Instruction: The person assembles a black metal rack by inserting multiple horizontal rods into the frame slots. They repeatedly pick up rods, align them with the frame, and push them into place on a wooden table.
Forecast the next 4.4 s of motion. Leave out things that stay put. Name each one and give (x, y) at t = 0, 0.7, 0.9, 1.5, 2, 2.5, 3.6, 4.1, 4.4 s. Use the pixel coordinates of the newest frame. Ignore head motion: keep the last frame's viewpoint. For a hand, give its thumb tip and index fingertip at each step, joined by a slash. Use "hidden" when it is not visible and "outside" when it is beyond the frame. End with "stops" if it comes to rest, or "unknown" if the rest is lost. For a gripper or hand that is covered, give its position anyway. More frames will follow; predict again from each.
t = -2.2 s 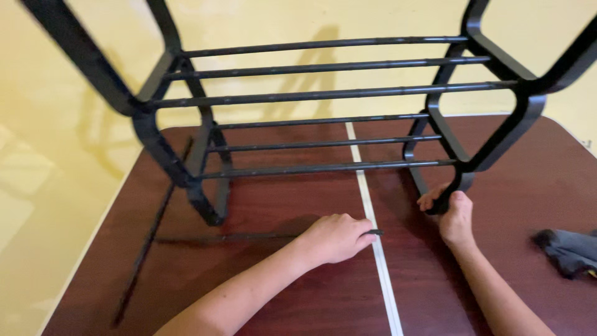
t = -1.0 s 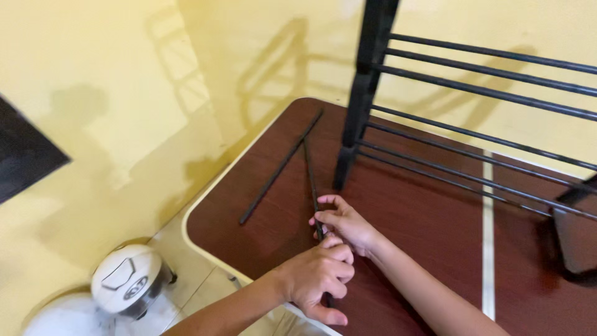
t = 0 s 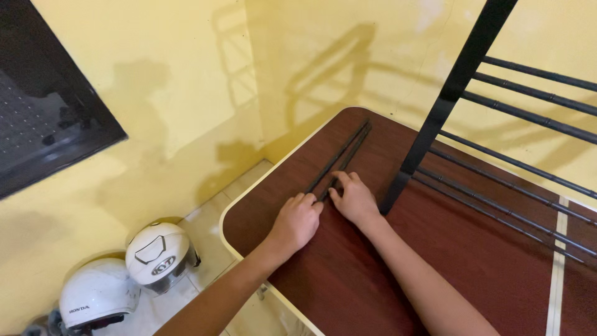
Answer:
thin black rod: (334, 182) (334, 171) stops
thin black rod: (522, 218) (522, 218) (522, 218) (522, 218) (522, 218) (539, 240) (542, 228) (538, 227) (544, 231)
left hand: (315, 213)/(317, 211) (321, 198)/(319, 185) (345, 195)/(345, 179) (418, 226)/(411, 221) (394, 185)/(386, 161) (404, 177)/(403, 152) (407, 174)/(406, 152) stops
right hand: (330, 190)/(332, 171) (329, 210)/(334, 180) (346, 222)/(352, 190) (458, 263)/(462, 245) (475, 245)/(476, 214) (415, 168)/(412, 172) (412, 170)/(416, 168) (410, 169)/(409, 175) (413, 171)/(418, 172)

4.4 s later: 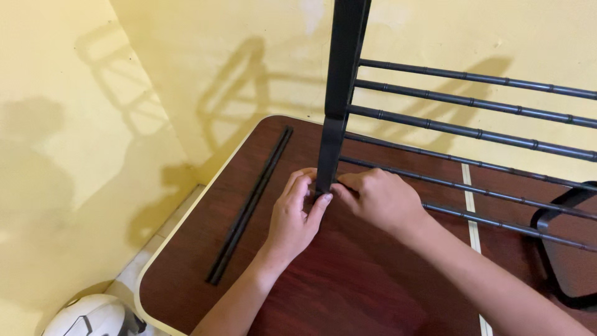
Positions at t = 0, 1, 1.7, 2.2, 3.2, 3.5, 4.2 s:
thin black rod: (464, 215) (461, 217) (469, 215) (479, 214) (438, 209) (437, 207) (424, 203)
left hand: (329, 194)/(322, 175) (327, 194)/(322, 175) (327, 194)/(317, 174) (377, 233)/(371, 228) outside outside outside
right hand: (333, 189)/(340, 186) (330, 198)/(335, 185) (337, 191)/(338, 172) (429, 241)/(432, 219) outside outside outside

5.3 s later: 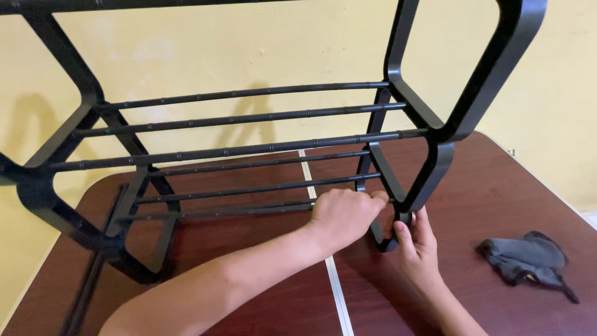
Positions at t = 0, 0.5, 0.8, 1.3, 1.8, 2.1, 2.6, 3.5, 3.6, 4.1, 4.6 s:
left hand: (372, 206)/(371, 198) (386, 204)/(389, 201) (370, 201)/(371, 196) (389, 203)/(390, 197) (381, 205)/(376, 200) (387, 200)/(377, 205) (379, 207)/(374, 202) (384, 203)/(383, 205) (387, 206)/(382, 213) (386, 204)/(377, 210) (369, 203)/(362, 206)

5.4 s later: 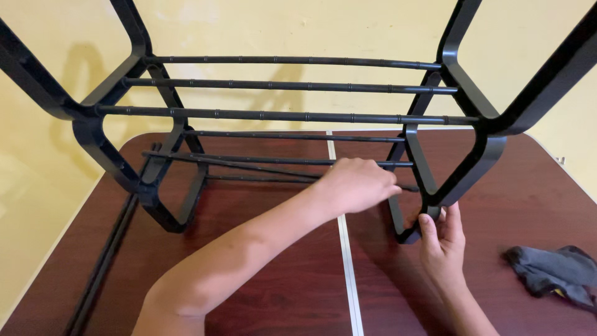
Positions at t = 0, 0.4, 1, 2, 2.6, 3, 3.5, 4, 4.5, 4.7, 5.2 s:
thin black rod: (280, 171) (315, 201) (369, 247) (60, 261) (126, 208) (131, 210) (118, 218) (108, 219) stops
thin black rod: (292, 161) (292, 161) (292, 161) (292, 161) (292, 161) (292, 161) (292, 161) (292, 161) (311, 162) (306, 164) (301, 161)
left hand: (400, 190)/(381, 194) (429, 252)/(414, 246) (461, 255)/(465, 250) (42, 314)/(38, 292) (121, 219)/(123, 210) (128, 212)/(132, 206) (135, 215)/(128, 205) (172, 170)/(156, 153) (177, 202)/(170, 178) (159, 200)/(169, 178) (159, 197)/(169, 177)
right hand: (424, 216)/(442, 186) (471, 215)/(445, 203) (527, 240)/(521, 247) (177, 256)/(160, 246) (169, 273)/(159, 273) (169, 274)/(161, 274) (171, 268)/(163, 266) (211, 192)/(199, 170) (191, 163)/(198, 165) (186, 163)/(193, 171) (186, 170)/(193, 161)

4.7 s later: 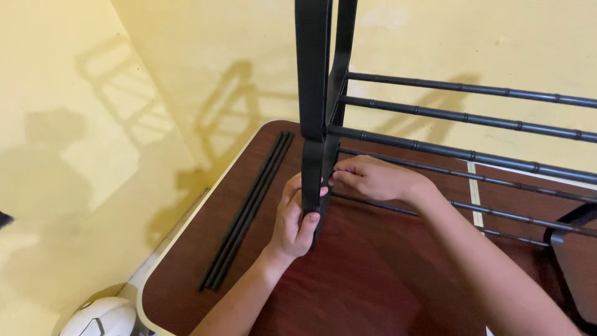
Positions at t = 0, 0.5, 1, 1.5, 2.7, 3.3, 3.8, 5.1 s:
left hand: (318, 212)/(324, 190) (318, 210)/(324, 189) (321, 212)/(324, 193) (316, 209)/(318, 189) (318, 205)/(316, 182) (322, 208)/(320, 178) (326, 204)/(321, 178) (397, 263)/(395, 256)
right hand: (331, 174)/(330, 181) (331, 182)/(336, 173) (332, 176)/(333, 181) (328, 179)/(340, 179) (328, 174)/(352, 181) (331, 175)/(338, 171) (329, 180)/(337, 172) (464, 268)/(467, 244)

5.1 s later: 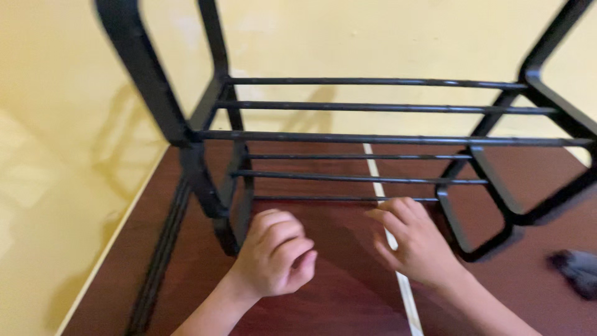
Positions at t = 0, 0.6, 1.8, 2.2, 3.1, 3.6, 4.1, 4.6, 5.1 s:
thin black rod: (359, 178) (330, 181) (336, 180) (336, 180) (338, 174) (326, 163) (348, 193) (455, 272) (364, 277)
left hand: (311, 251)/(305, 245) (460, 199)/(458, 179) (471, 191)/(445, 190) (478, 188)/(449, 201) (476, 192)/(446, 192) (441, 171)/(416, 183) (481, 231)/(474, 208) (539, 293)/(558, 280) (287, 333)/(297, 310)
right hand: (374, 236)/(371, 215) (558, 232)/(545, 230) (518, 207)/(483, 193) (520, 207)/(486, 193) (515, 208)/(486, 192) (528, 212)/(493, 195) (554, 218)/(526, 207) outside (519, 240)/(509, 239)

